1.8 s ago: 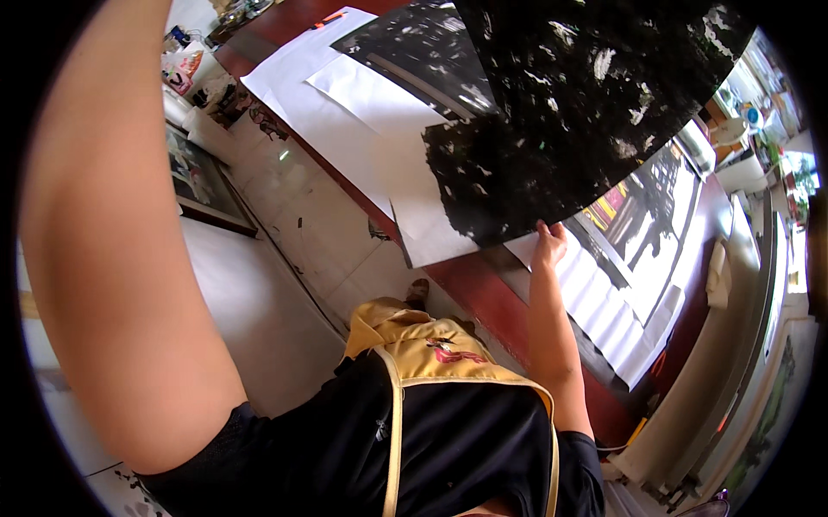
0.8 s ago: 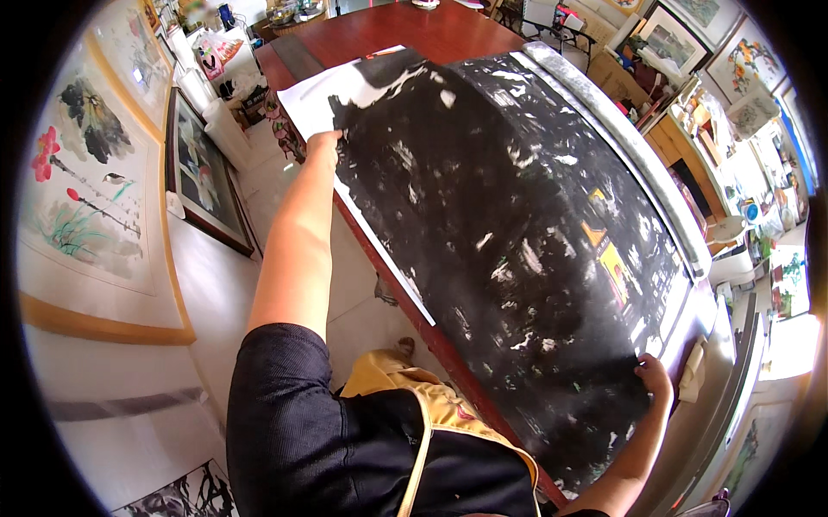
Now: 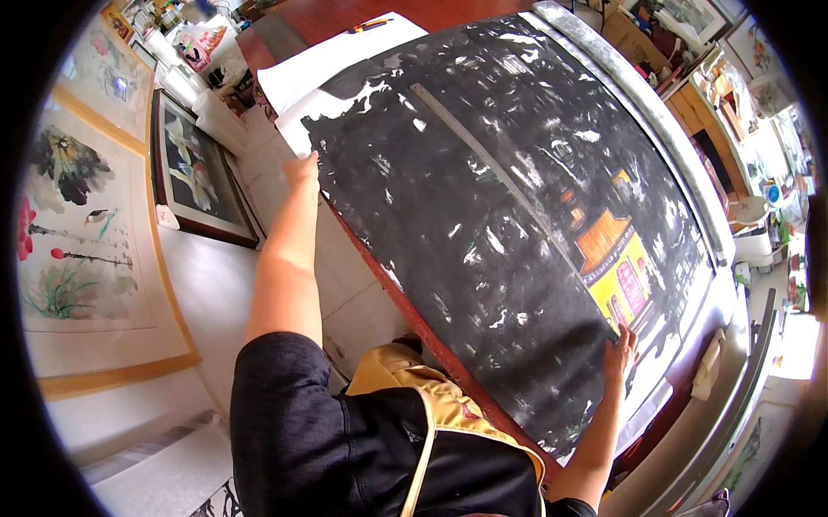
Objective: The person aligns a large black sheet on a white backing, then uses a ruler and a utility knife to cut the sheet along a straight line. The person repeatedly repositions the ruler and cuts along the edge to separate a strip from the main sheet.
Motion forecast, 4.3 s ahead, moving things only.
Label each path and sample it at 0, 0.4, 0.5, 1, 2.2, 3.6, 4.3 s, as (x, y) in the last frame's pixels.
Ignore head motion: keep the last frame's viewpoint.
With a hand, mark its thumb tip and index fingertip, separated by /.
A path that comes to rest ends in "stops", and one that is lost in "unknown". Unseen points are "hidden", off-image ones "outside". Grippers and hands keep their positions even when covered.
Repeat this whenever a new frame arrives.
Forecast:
large black-painted paper sheet with white margins: (455, 265) (478, 280) (497, 297) (515, 327) (513, 332) (463, 295) (467, 287)
left hand: (307, 152)/(292, 158) (322, 204)/(321, 206) (323, 203)/(322, 208) (335, 190)/(328, 197) (319, 186)/(316, 188) (335, 206)/(330, 209) (336, 209)/(322, 207)
right hand: (606, 343)/(619, 325) (598, 425)/(613, 432) (589, 434)/(604, 442) (591, 443)/(598, 450) (610, 434)/(605, 438) stops

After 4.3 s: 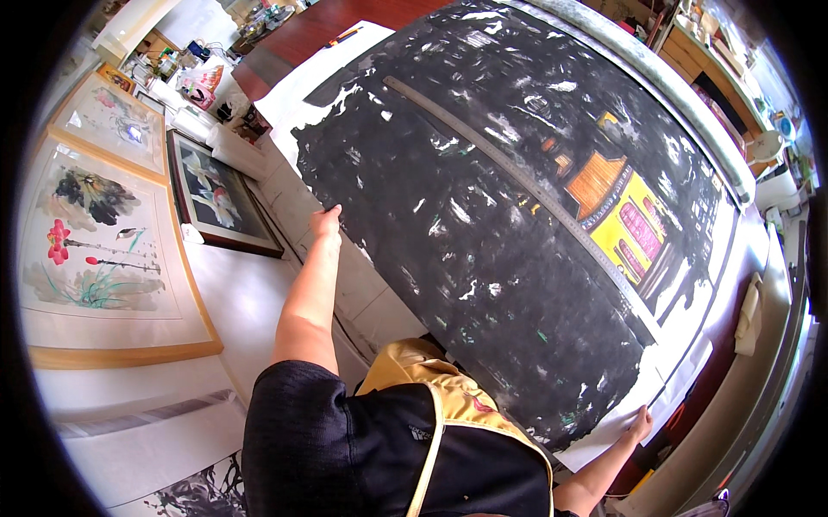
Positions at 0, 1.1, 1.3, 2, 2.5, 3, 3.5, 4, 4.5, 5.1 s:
large black-painted paper sheet with white margins: (466, 258) (567, 344) (570, 348) (560, 342) (573, 338) (600, 346) (605, 348) (613, 351) (606, 348) (606, 340)
left hand: (337, 205)/(326, 207) (602, 323)/(617, 302) (601, 323)/(618, 304) (553, 259)/(553, 247) (576, 274)/(600, 263) (629, 387)/(653, 377) (626, 385)/(650, 378) unknown
right hand: (644, 403)/(641, 409) (642, 391)/(641, 400) (641, 398)/(646, 400) (647, 406)/(651, 405) (644, 402)/(662, 389) (642, 402)/(656, 388) (641, 403)/(656, 390) (641, 403)/(656, 389) (641, 403)/(657, 389) (648, 390)/(664, 377)

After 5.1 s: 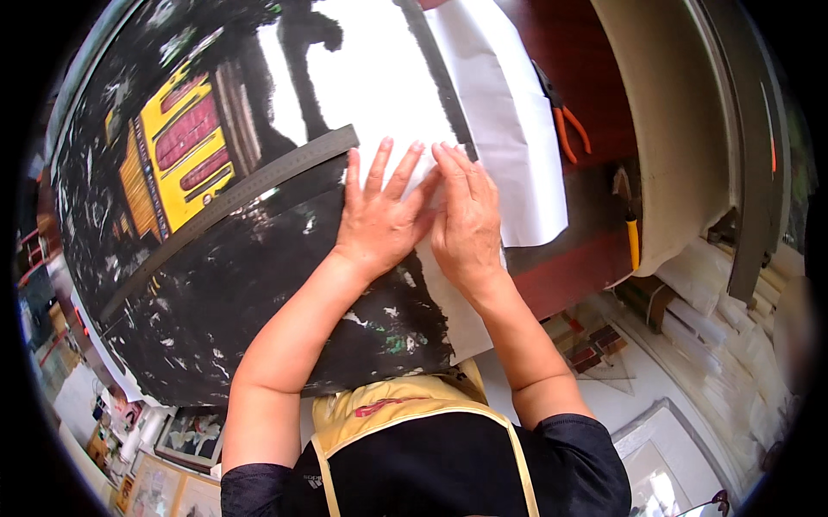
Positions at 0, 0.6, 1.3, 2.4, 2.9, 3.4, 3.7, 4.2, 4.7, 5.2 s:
large black-painted paper sheet with white margins: (269, 295) (278, 293) (288, 296) (297, 293) (278, 287) stops
small tacking iron with yellow handle: (631, 222) (631, 222) (631, 222) (631, 222) (631, 222) (627, 217) (639, 213) (489, 136) (493, 137) (514, 174)
left hand: (425, 207)/(439, 169) (393, 235)/(396, 188) (217, 303)/(186, 277) (256, 294)/(233, 262) (395, 221)/(392, 181) (385, 225)/(390, 184) (382, 228)/(395, 189) (384, 230)/(398, 191) stops
right hand: (449, 189)/(442, 150) (423, 190)/(436, 149) (444, 178)/(453, 139) (447, 173)/(459, 138) (439, 193)/(462, 148) (624, 237)/(634, 229) (628, 220)/(628, 216) (460, 172)/(499, 150) (465, 171)/(492, 158) (520, 181)/(527, 168)

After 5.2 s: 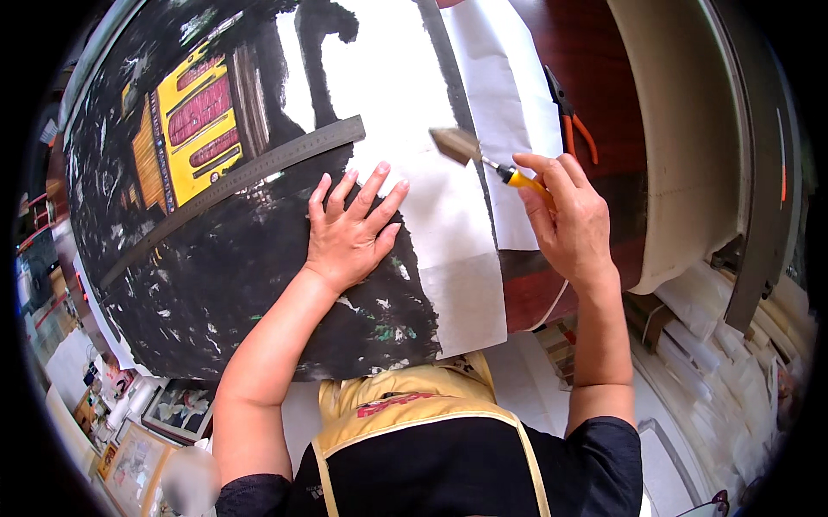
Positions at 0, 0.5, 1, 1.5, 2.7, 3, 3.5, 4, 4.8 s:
large black-painted paper sheet with white margins: (282, 274) (282, 274) (282, 274) (282, 274) (282, 274) (257, 276) (284, 273) (278, 278) (256, 291)
small tacking iron with yellow handle: (514, 177) (471, 172) (510, 159) (512, 157) (465, 350) (406, 368) outside (350, 213) (365, 201)
left hand: (389, 225)/(405, 189) (391, 225)/(406, 188) (391, 227)/(406, 189) (393, 226)/(407, 190) (389, 241)/(380, 202) (215, 285)/(193, 259) (249, 298)/(233, 268) (281, 295)/(275, 260) (152, 294)/(136, 275)
right hand: (520, 185)/(528, 173) (486, 179)/(496, 173) (527, 164)/(533, 162) (527, 162)/(536, 159) (475, 343)/(467, 325) (417, 360)/(417, 340) outside (354, 222)/(365, 198) (369, 198)/(385, 171)

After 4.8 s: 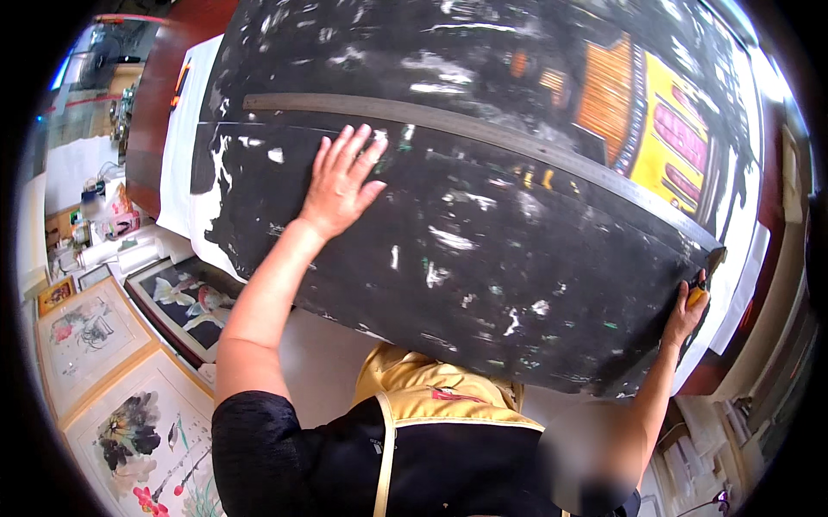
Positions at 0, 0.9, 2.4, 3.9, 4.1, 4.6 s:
large black-painted paper sheet with white margins: (459, 258) (452, 262) (483, 271) (472, 271) (467, 264) (464, 276)
small tacking iron with yellow handle: (699, 291) (703, 288) (692, 287) (656, 266) (621, 243) (623, 249)
left hand: (383, 183)/(385, 141) (300, 140)/(294, 128) (526, 258)/(560, 221) (530, 262)/(563, 225) (531, 263)/(567, 226) (410, 163)/(413, 139)
right hand: (687, 284)/(701, 276) (694, 287)/(704, 277) (681, 283)/(700, 274) (649, 262)/(647, 248) (614, 242)/(616, 228) (610, 244)/(618, 231)

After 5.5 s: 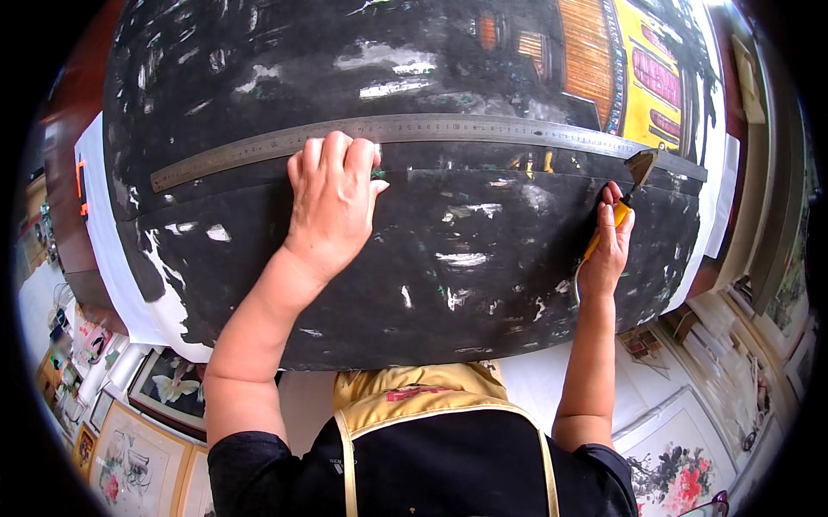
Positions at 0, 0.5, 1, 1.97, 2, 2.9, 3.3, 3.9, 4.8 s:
large black-painted paper sheet with white margins: (459, 265) (426, 257) (342, 265) (337, 260) (337, 260) (335, 263) (333, 262) (321, 265) (455, 260)
small tacking iron with yellow handle: (624, 207) (622, 201) (634, 200) (638, 201) (638, 202) (639, 198) (640, 199) (627, 191) (680, 251)
left hand: (375, 182)/(376, 157) (354, 283)/(343, 235) (165, 224)/(156, 203) (149, 239)/(138, 217) (149, 240)/(137, 216) (148, 238)/(137, 231) (142, 238)/(134, 230) (140, 228)/(120, 199) (392, 231)/(419, 189)
right hand: (611, 207)/(613, 188) (612, 203)/(615, 183) (626, 199)/(628, 181) (632, 198)/(634, 183) (632, 199)/(634, 183) (631, 198)/(633, 183) (633, 199)/(634, 183) (619, 199)/(625, 185) (672, 254)/(664, 246)

